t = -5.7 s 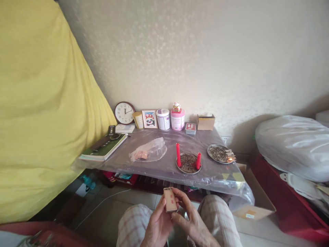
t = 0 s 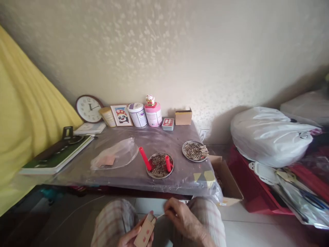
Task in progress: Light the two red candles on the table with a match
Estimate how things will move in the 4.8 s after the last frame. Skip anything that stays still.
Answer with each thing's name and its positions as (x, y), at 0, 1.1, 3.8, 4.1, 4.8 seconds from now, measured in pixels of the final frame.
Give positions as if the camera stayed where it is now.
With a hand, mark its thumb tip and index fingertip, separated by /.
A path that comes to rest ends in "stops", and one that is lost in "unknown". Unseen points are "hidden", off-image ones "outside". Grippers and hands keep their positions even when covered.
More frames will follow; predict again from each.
tan matchbox with red print: (145, 232) (126, 243) (130, 232) (130, 232) (128, 234)
left hand: (140, 223)/(149, 214) (121, 242)/(129, 210) (123, 227)/(131, 209) stops
right hand: (168, 212)/(165, 216) (147, 223)/(141, 225) outside/(138, 215) outside/(136, 217) outside/(135, 218)

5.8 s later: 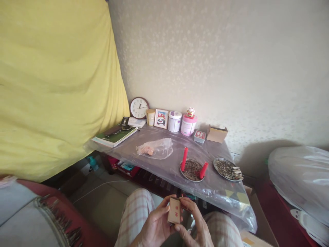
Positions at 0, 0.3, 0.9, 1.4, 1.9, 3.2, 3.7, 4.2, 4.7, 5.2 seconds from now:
tan matchbox with red print: (175, 211) (174, 212) (173, 216) (172, 219) (180, 215) (174, 221) (172, 215) (172, 216) (174, 215) (174, 213)
wooden matchstick: hidden hidden hidden hidden hidden (183, 207) (196, 209) (203, 212) (193, 212) (182, 213)
left hand: (170, 205)/(174, 198) (169, 205)/(173, 200) (169, 210)/(173, 205) (168, 212)/(173, 207) (172, 211)/(170, 215) (171, 227)/(173, 214) (166, 217)/(172, 208) (166, 219)/(171, 210) (168, 217)/(173, 208) (173, 218)/(175, 208)
right hand: (179, 225)/(181, 202) (177, 226)/(181, 203) (176, 230)/(181, 206) (176, 233)/(180, 208) (184, 228)/(187, 207) (187, 227)/(185, 211) (206, 217)/(204, 211) (210, 216)/(209, 210) (199, 216)/(198, 215) (190, 223)/(184, 217)

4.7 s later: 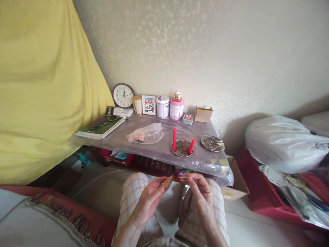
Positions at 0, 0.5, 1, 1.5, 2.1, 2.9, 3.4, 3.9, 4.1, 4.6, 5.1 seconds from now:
tan matchbox with red print: (168, 183) (168, 181) (168, 181) (167, 180) (166, 178) (165, 172) (165, 169) stops
wooden matchstick: (183, 177) (174, 180) (174, 180) hidden hidden (172, 168) (177, 168) (181, 162) (178, 164) (171, 167) (171, 167)
left hand: (163, 185)/(167, 178) (167, 184)/(168, 178) (167, 185)/(168, 179) (166, 184)/(167, 178) (164, 181)/(166, 176) (161, 173)/(164, 171) (163, 170)/(164, 168) stops
right hand: (188, 179)/(187, 178) (181, 185)/(176, 182) (180, 186)/(176, 182) (179, 185)/(174, 180) (177, 184)/(173, 181) (179, 175)/(174, 173) (182, 174)/(178, 171) (185, 165)/(183, 164) (181, 168)/(179, 166) (177, 172)/(173, 170) (176, 172)/(172, 170)

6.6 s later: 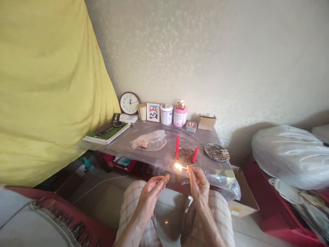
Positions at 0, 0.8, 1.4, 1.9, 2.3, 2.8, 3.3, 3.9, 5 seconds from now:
tan matchbox with red print: (166, 178) (164, 185) (164, 186) (164, 187) (164, 187) (164, 186) (161, 187) (160, 185) (159, 184)
wooden matchstick: (184, 167) (189, 165) (189, 160) (188, 157) (187, 154) (186, 144) (184, 138) (182, 136) (182, 136)
left hand: (163, 180)/(164, 179) (161, 185)/(163, 184) (160, 186)/(164, 184) (161, 187)/(164, 186) (160, 187)/(163, 186) (160, 187)/(163, 186) (158, 186)/(161, 185) (156, 185)/(159, 184) (154, 185)/(158, 185)
right hand: (190, 170)/(187, 170) (192, 168)/(191, 168) (194, 164)/(194, 165) (193, 160)/(194, 161) (193, 157)/(194, 159) (191, 146)/(190, 148) (187, 140)/(187, 142) (186, 138)/(185, 139) (185, 138)/(184, 139)

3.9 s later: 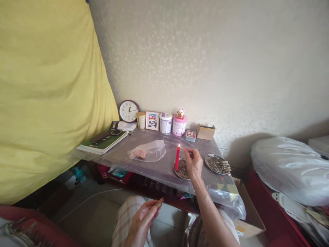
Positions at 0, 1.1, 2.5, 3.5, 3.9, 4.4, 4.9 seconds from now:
wooden matchstick: (182, 148) (182, 148) (201, 158) (203, 162) (202, 162) (202, 162) (205, 159)
right hand: (186, 150)/(185, 151) (186, 150)/(185, 151) (206, 162)/(206, 163) (207, 164)/(206, 165) (206, 164)/(205, 165) (206, 165)/(204, 165) (210, 161)/(209, 164)

